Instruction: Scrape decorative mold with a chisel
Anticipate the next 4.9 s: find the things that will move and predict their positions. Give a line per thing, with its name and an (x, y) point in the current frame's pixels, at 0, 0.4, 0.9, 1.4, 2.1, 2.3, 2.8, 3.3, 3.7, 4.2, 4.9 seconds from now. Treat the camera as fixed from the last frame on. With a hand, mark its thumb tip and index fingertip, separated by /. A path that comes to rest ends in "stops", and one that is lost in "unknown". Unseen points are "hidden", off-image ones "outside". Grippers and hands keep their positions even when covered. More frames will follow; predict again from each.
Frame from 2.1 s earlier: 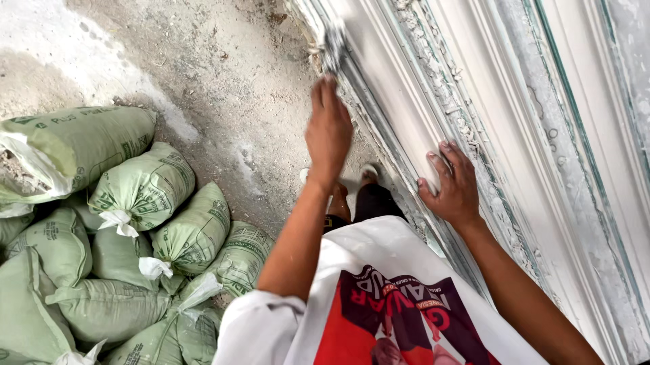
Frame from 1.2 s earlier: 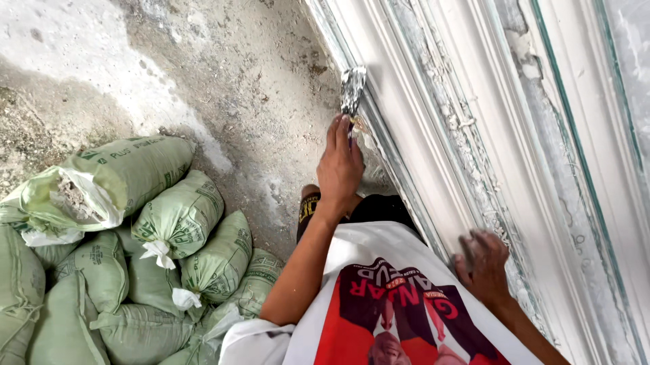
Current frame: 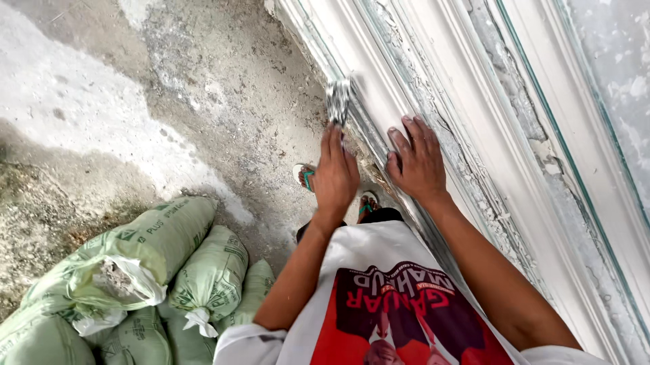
metal scraper with purple handle: (337, 115) (333, 95) (304, 41) (299, 39) (298, 41) (279, 0) outside outside outside outside outside
left hand: (345, 151)/(336, 126) (340, 133)/(333, 110) (313, 80)/(306, 56) (307, 78)/(301, 56) (306, 76)/(301, 54) (289, 41)/(282, 13) (267, 9)/outside outside outside outside outside
right hand: (392, 151)/(391, 128) (392, 151)/(391, 127) (390, 149)/(390, 127) (392, 150)/(392, 129) (391, 152)/(391, 129) (391, 152)/(391, 129) (389, 158)/(388, 136) (353, 63)/(354, 38) outside outside outside

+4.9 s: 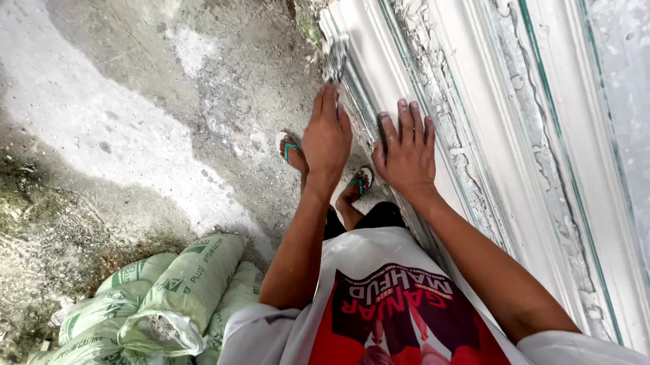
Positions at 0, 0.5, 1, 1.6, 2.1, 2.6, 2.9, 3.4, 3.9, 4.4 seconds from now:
metal scraper with purple handle: (334, 71) (318, 52) (341, 111) (321, 72) (351, 157) (358, 159) (305, 52) (356, 158) (314, 89) (302, 42)
left hand: (340, 107)/(332, 83) (324, 87)/(316, 60) (345, 132)/(336, 113) (329, 96)/(318, 77) (356, 173)/(346, 161) (366, 171)/(361, 158) (310, 63)/(304, 48) (359, 168)/(351, 155) (323, 99)/(314, 86) (305, 55)/(296, 40)

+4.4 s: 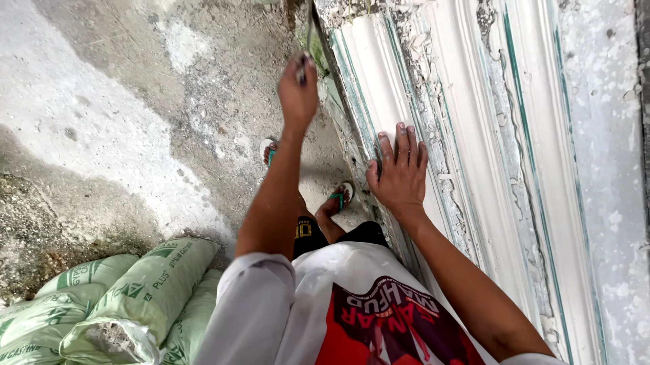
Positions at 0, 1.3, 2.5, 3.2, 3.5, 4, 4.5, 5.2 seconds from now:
metal scraper with purple handle: (307, 51) (265, 132) (353, 119) (376, 153) (342, 63) (333, 51) (338, 70) (373, 73)
left hand: (309, 64)/(301, 48) (270, 153)/(260, 144) (336, 84)/(335, 55) (372, 137)/(374, 133) (330, 43)/(338, 46) (319, 35)/(328, 40) (334, 89)/(337, 110) (355, 45)/(366, 61)
right hand: (375, 161)/(382, 133) (396, 166)/(396, 144) (354, 138)/(359, 129) (380, 166)/(379, 159) (344, 79)/(346, 66) (339, 63)/(341, 51) (315, 131)/(333, 96) (352, 216)/(364, 216)

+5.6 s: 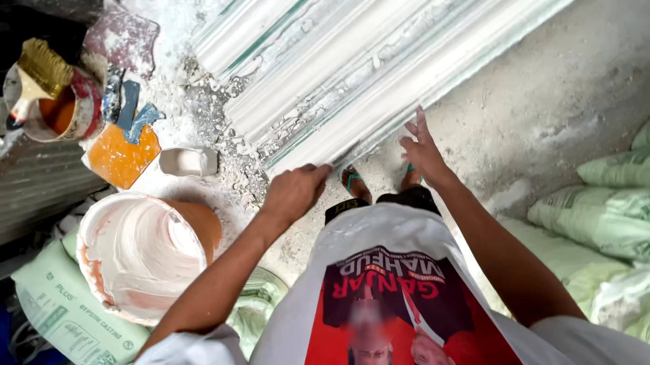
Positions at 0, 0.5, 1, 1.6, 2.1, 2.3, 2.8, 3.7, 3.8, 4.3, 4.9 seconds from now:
metal scraper with purple handle: (330, 166) (343, 155) (345, 152) (378, 129) (479, 57) (417, 105) (517, 32) outside outside outside (515, 35)
left hand: (323, 184)/(327, 178) (331, 171)/(333, 163) (335, 171)/(336, 164) (362, 155)/(374, 132) (454, 78)/(471, 69) (398, 118)/(409, 110) (484, 56)/(499, 49) (552, 5)/outside (545, 12)/outside outside (479, 69)/(506, 46)
right hand: (402, 138)/(422, 108) (400, 140)/(419, 108) (403, 145)/(413, 112) (423, 139)/(435, 116) (412, 140)/(423, 118) (432, 133)/(442, 109) (477, 111)/(483, 90) (583, 31)/(591, 0) (610, 23)/outside (592, 43)/(602, 24) (595, 2)/outside

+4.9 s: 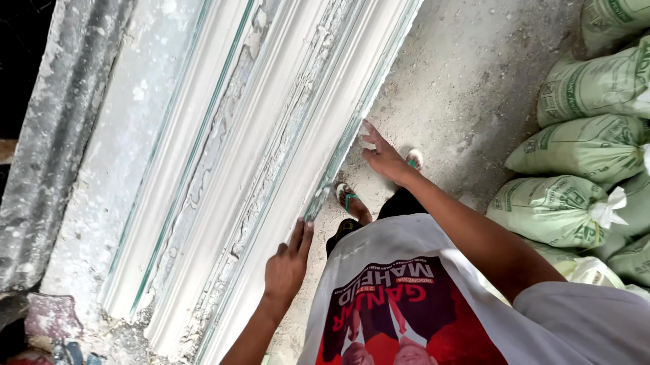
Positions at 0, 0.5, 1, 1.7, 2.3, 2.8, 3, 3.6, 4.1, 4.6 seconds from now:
metal scraper with purple handle: (313, 210) outside (340, 145) (386, 52) outside outside outside outside outside outside
left hand: (299, 248)/(308, 225) (397, 29)/outside (342, 164)/(337, 154) (383, 72)/(377, 64) outside (424, 17)/(429, 9) outside outside outside outside
right hand: (363, 152)/(367, 120) (407, 112)/(398, 96) (470, 40)/(463, 20) (491, 6)/outside outside outside outside outside outside outside

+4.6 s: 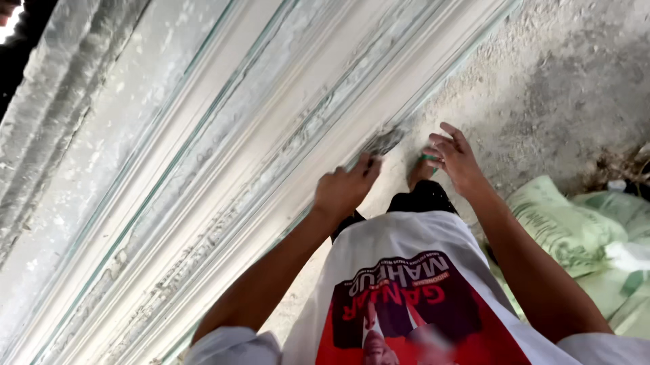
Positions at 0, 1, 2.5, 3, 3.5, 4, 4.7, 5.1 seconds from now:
metal scraper with purple handle: (378, 148) (357, 156) (419, 98) (466, 45) (475, 34) (431, 79) (449, 62) (377, 131)
left hand: (360, 180)/(379, 159) (350, 179)/(348, 170) (398, 140)/(419, 110) (447, 95)/(464, 55) (467, 59)/(468, 50) (427, 99)/(426, 90) (444, 87)/(442, 76) (371, 156)/(370, 144)
right hand: (440, 144)/(444, 124) (465, 91)/(470, 61) (515, 81)/(511, 73) (559, 17)/(547, 14) outside outside outside outside

